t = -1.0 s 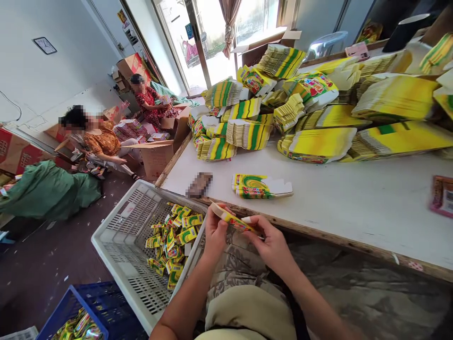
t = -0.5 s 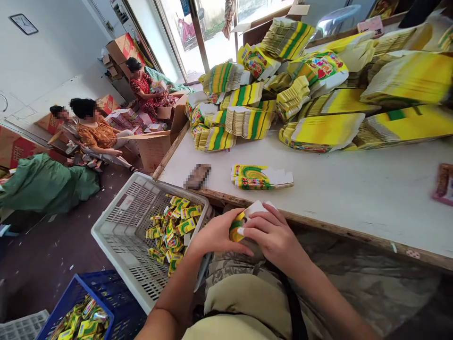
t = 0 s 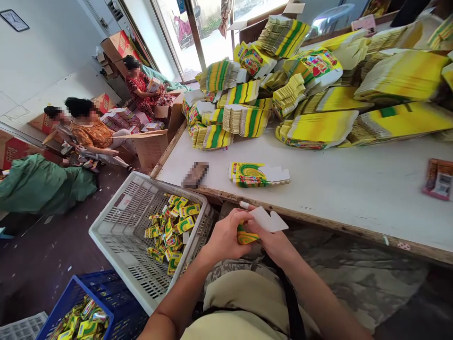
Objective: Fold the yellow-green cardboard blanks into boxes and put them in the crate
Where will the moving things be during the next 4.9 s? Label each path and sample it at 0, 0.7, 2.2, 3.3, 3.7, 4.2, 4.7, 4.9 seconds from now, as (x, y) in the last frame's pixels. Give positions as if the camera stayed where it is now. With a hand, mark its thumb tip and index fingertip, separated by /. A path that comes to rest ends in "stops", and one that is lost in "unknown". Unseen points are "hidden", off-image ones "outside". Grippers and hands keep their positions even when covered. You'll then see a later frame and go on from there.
yellow-green cardboard box blank: (251, 229) (238, 224) hidden hidden hidden hidden hidden hidden
yellow-green cardboard box blank: (256, 173) (256, 173) (216, 206) (249, 228) (236, 225) (236, 226) (239, 226) (246, 232)
left hand: (251, 245)/(251, 217) (241, 240)/(237, 215) (206, 196)/(217, 197) (254, 250)/(249, 211) (248, 245)/(241, 212) (243, 240)/(237, 218) (246, 241)/(242, 217) (250, 248)/(247, 221)
right hand: (249, 219)/(240, 205) (248, 230)/(238, 226) (225, 227)/(228, 215) (251, 221)/(243, 208) (241, 231)/(234, 213) (249, 231)/(240, 227) (249, 232)/(239, 226) (250, 240)/(245, 235)

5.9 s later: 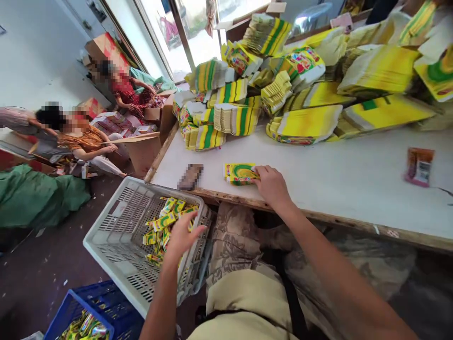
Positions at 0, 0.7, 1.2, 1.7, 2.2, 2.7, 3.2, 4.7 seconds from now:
yellow-green cardboard box blank: (245, 172) (216, 210) (245, 214) (254, 229) (241, 226) (238, 226) (213, 220) hidden
yellow-green cardboard box blank: hidden (246, 174) (246, 174) (246, 174) (246, 174) (246, 174) (246, 174) (227, 210)
left hand: (203, 227)/(198, 214) (204, 199)/(214, 197) (228, 240)/(227, 198) (254, 250)/(249, 210) (248, 242)/(241, 211) (243, 243)/(237, 217) (214, 232)/(208, 211) (223, 223)/(221, 207)
right hand: (254, 178)/(252, 172) (225, 226)/(224, 215) (261, 217)/(254, 221) (250, 218)/(244, 204) (246, 229)/(233, 213) (246, 231)/(238, 228) (237, 219)/(237, 196) (239, 221)/(239, 216)

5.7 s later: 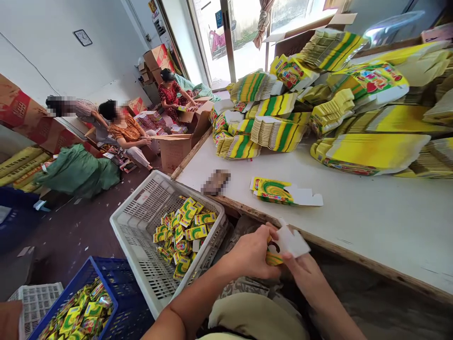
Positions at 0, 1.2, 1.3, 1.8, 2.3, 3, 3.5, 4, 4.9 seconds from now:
yellow-green cardboard box blank: (280, 248) (210, 214) (200, 212) hidden hidden hidden hidden hidden hidden
yellow-green cardboard box blank: (281, 191) (281, 191) (281, 188) (273, 192) (248, 219) (275, 236) (268, 239) (266, 238) hidden
left hand: (281, 271)/(277, 238) (213, 226)/(206, 207) (206, 223)/(198, 204) (259, 232)/(254, 210) (247, 225)/(245, 212) (278, 263)/(271, 221) (271, 262)/(268, 227) (269, 256)/(263, 229) (247, 239)/(241, 219)
right hand: (277, 246)/(275, 222) (284, 213)/(287, 199) (290, 203)/(293, 190) (278, 204)/(282, 195) (261, 235)/(261, 230) (283, 239)/(293, 215) (268, 247)/(265, 223) (277, 246)/(266, 238) (291, 201)/(288, 192)

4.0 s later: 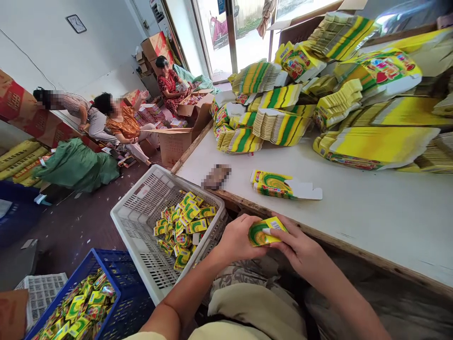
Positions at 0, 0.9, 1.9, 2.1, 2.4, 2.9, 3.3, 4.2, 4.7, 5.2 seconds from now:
yellow-green cardboard box blank: (281, 184) (274, 182) (256, 214) (273, 216) (276, 231) (279, 239) (268, 231) (201, 209) hidden hidden
yellow-green cardboard box blank: hidden hidden (282, 184) (282, 184) (282, 184) (282, 184) (282, 184) (280, 180) (259, 195) (249, 212)
left hand: (269, 248)/(264, 223) (247, 232)/(241, 212) (251, 210)/(257, 214) (242, 214)/(251, 194) (282, 259)/(270, 219) (276, 259)/(275, 227) (265, 248)/(263, 219) (207, 214)/(199, 198) (256, 216)/(253, 195) (241, 211)/(245, 206)
right hand: (277, 239)/(266, 231) (292, 195)/(289, 186) (272, 226)/(279, 233) (292, 226)/(282, 226) (284, 235)/(297, 215) (275, 233)/(268, 213) (274, 237)/(267, 219) (283, 193)/(290, 180) (265, 213)/(267, 196) (253, 223)/(257, 224)

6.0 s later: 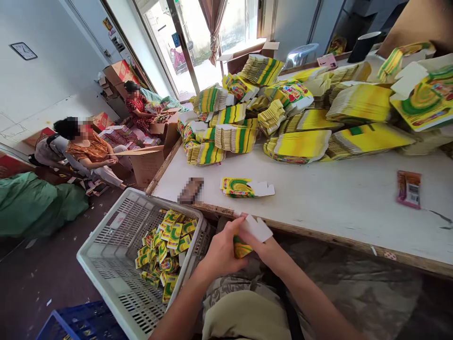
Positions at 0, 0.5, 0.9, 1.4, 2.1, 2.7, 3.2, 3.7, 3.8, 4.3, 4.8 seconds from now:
yellow-green cardboard box blank: (246, 239) (237, 229) (236, 233) (224, 225) hidden hidden hidden hidden hidden hidden hidden
yellow-green cardboard box blank: (243, 187) (243, 187) (243, 187) (243, 187) (234, 184) (217, 222) (222, 225) (226, 235) (230, 234) (237, 237) (235, 239)
left hand: (248, 256)/(241, 219) (236, 242)/(229, 216) (240, 248)/(235, 225) (224, 237)/(218, 218) (229, 244)/(223, 218) (231, 232)/(218, 217) (213, 219)/(221, 220) (240, 259)/(224, 210) (236, 255)/(231, 221) (240, 256)/(240, 227) (239, 253)/(236, 231)
right hand: (240, 227)/(235, 213) (244, 233)/(231, 218) (246, 236)/(241, 236) (230, 230)/(233, 210) (240, 193)/(246, 184) (225, 237)/(231, 234) (226, 241)/(231, 240) (243, 237)/(236, 241) (239, 244)/(231, 245) (239, 228)/(224, 225) (235, 229)/(226, 222)

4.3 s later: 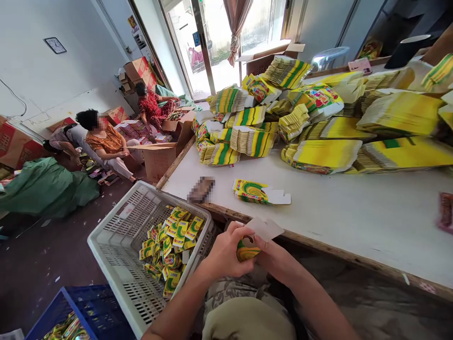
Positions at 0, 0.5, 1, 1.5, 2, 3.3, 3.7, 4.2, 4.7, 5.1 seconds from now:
yellow-green cardboard box blank: (253, 243) (249, 245) (249, 244) (249, 250) (191, 225) hidden hidden hidden hidden hidden
yellow-green cardboard box blank: (258, 191) (258, 191) (258, 191) (258, 191) (253, 191) (246, 231) (259, 238) (243, 241) (248, 244) (244, 238)
left hand: (251, 262)/(254, 233) (249, 259)/(248, 237) (248, 259)/(249, 230) (243, 269)/(247, 241) (194, 236)/(188, 217) (228, 235)/(227, 208) (258, 260)/(250, 221) (248, 257)/(246, 227) (245, 259)/(247, 235) (242, 253)/(242, 230)
right hand: (254, 234)/(236, 229) (249, 234)/(239, 226) (246, 257)/(242, 224) (254, 261)/(247, 254) (259, 201)/(259, 190) (261, 237)/(255, 242) (260, 232)/(259, 215) (248, 248)/(237, 230) (253, 255)/(246, 249) (242, 246)/(239, 233)

